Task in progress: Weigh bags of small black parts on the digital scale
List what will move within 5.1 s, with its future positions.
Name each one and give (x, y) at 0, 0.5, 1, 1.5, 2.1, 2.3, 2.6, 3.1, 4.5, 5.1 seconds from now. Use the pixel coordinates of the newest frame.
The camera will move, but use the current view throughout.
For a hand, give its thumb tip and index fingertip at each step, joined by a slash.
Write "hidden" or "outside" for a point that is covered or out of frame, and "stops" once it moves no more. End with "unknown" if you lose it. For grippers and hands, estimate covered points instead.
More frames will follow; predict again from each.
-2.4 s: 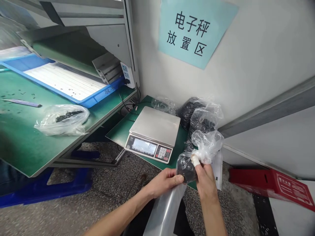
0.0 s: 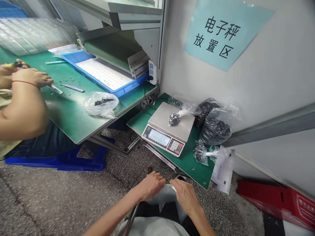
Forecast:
empty translucent plastic bag: (166, 196) (157, 181) (139, 174) (128, 176) (133, 181) (133, 181) (136, 178) (137, 180) (139, 178) (143, 174)
left hand: (163, 186)/(161, 188) (148, 179)/(160, 172) (129, 173)/(135, 173) (119, 177)/(125, 173) (125, 181)/(130, 179) (126, 181)/(131, 179) (128, 181)/(133, 179) (130, 182)/(134, 181) (132, 181)/(136, 181) (136, 178)/(139, 179)
right hand: (179, 188)/(171, 189) (178, 168)/(173, 159) (174, 160)/(175, 149) (177, 160)/(176, 148) (177, 159)/(176, 146) (177, 159)/(176, 146) (173, 160)/(172, 149) (173, 161)/(171, 149) (187, 184)/(181, 174) (201, 159)/(203, 154)

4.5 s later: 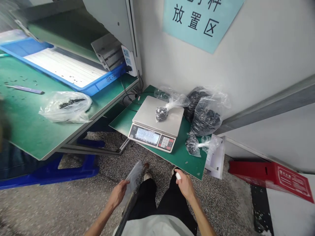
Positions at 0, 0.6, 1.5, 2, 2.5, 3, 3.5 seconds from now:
empty translucent plastic bag: (133, 180) (136, 175) (135, 176) (136, 177) (136, 177) (134, 177) (152, 172)
small tied clear bag of loose black parts: (196, 144) (195, 142) (204, 159) (202, 154) (201, 150) (197, 143) (192, 147)
left hand: (125, 184)/(130, 183) (128, 181)/(132, 180) (128, 181)/(131, 180) (128, 183)/(133, 181) (129, 183)/(134, 181) (128, 181)/(133, 179) (139, 184)/(146, 188)
right hand: (182, 178)/(175, 169) (194, 151)/(196, 145) (214, 162)/(210, 159) (211, 157)/(207, 153) (207, 155)/(205, 151) (196, 153)/(195, 148) (174, 176)/(164, 166)

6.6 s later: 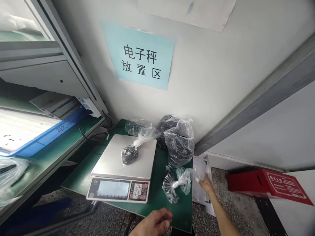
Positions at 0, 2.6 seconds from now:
small knotted clear bag with a round clump of black parts: (133, 150) (173, 165)
left hand: (171, 224)/(172, 223) (171, 161)/(171, 161)

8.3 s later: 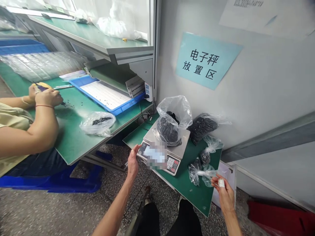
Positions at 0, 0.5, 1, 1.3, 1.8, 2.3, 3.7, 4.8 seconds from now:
left hand: (133, 150)/(138, 145) (135, 154)/(141, 150) (134, 155)/(142, 151) (136, 141)/(143, 138) (152, 114)/(158, 111) (168, 112)/(171, 108) (152, 149)/(153, 149) unknown
right hand: (219, 179)/(217, 175) (214, 186)/(213, 180) (213, 200)/(211, 193) (203, 188)/(205, 177) (175, 142)/(187, 126) (166, 128)/(179, 110) unknown

